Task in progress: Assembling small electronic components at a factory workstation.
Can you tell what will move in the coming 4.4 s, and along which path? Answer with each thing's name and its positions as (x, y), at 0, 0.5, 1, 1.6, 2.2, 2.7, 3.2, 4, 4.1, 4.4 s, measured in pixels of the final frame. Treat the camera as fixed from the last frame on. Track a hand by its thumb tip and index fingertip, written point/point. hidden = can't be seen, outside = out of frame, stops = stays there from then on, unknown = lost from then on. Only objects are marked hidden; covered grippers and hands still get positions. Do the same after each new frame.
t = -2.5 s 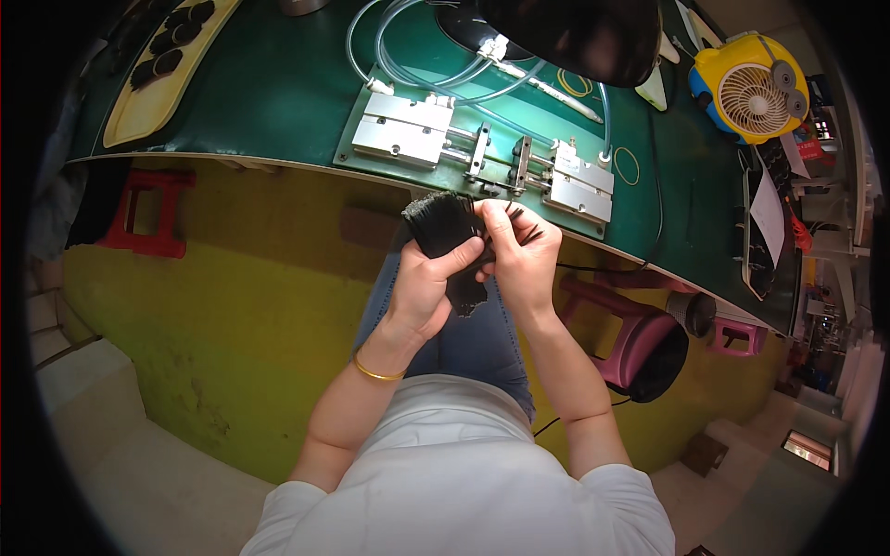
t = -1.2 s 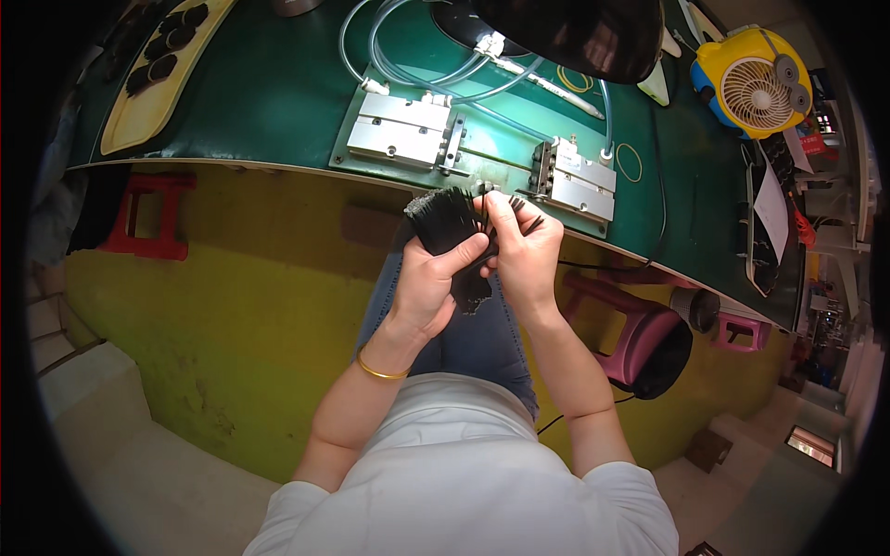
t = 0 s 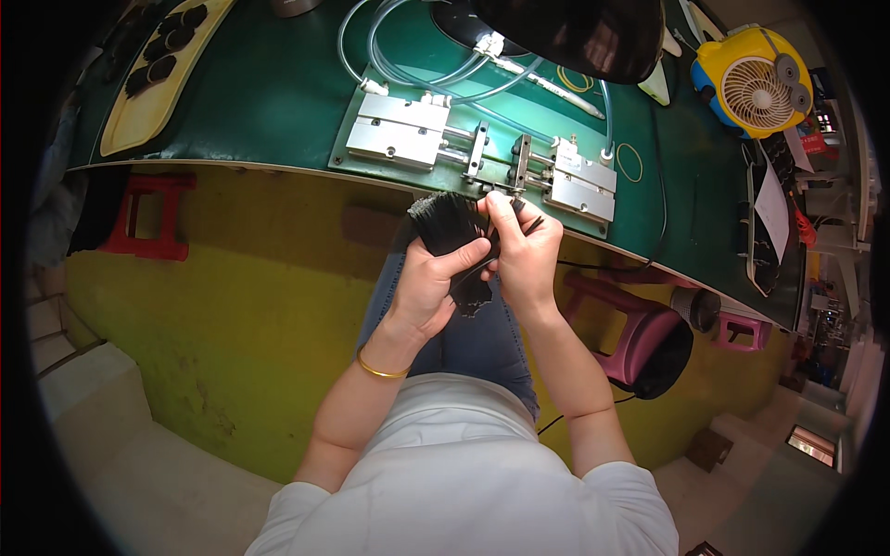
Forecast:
left hand: (484, 241)/(483, 220) (482, 240)/(483, 222) (486, 235)/(485, 219) (484, 241)/(483, 225) (487, 237)/(484, 226) (488, 241)/(482, 234) (486, 242)/(478, 236) stops

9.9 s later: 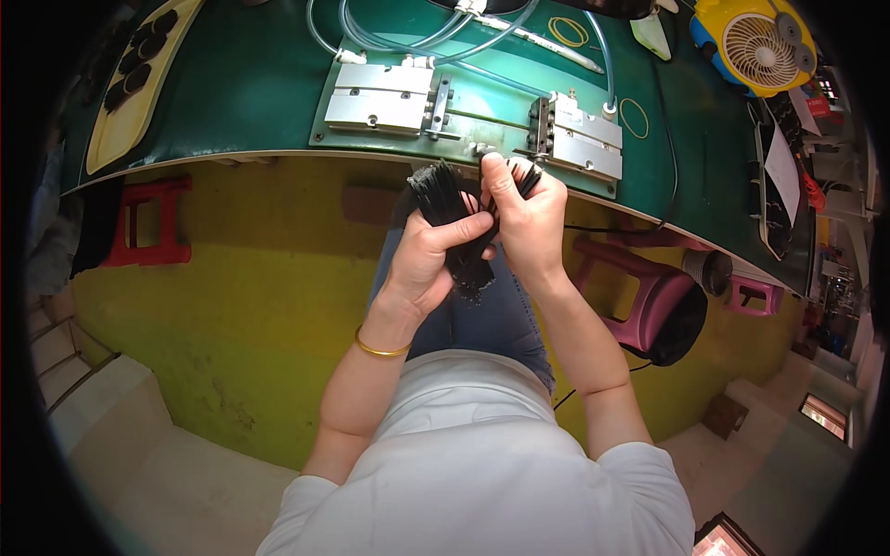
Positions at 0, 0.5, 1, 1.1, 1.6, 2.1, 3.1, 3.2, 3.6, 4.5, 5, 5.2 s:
bundle of short black wires: (455, 221) (453, 218) (465, 243) (466, 236) (470, 231) (468, 230) (456, 224) (455, 227) (455, 221) (451, 218) (444, 221) (446, 223)
left hand: (486, 217)/(481, 210) (487, 213)/(479, 208) (499, 229)/(490, 229) (497, 223)/(489, 223) (500, 213)/(491, 209) (498, 213)/(489, 209) (491, 217)/(482, 214) (490, 219)/(482, 215) (490, 213)/(482, 211) (491, 204)/(481, 209) (472, 213)/(475, 199) (471, 214)/(475, 198)
right hand: (490, 160)/(472, 179) (490, 153)/(473, 166) (499, 177)/(485, 193) (498, 173)/(484, 188) (500, 169)/(486, 181) (497, 165)/(485, 182) (491, 164)/(473, 177) (490, 163)/(470, 177) (489, 160)/(472, 179) (491, 159)/(471, 174) (483, 165)/(470, 185) (478, 169)/(468, 190)

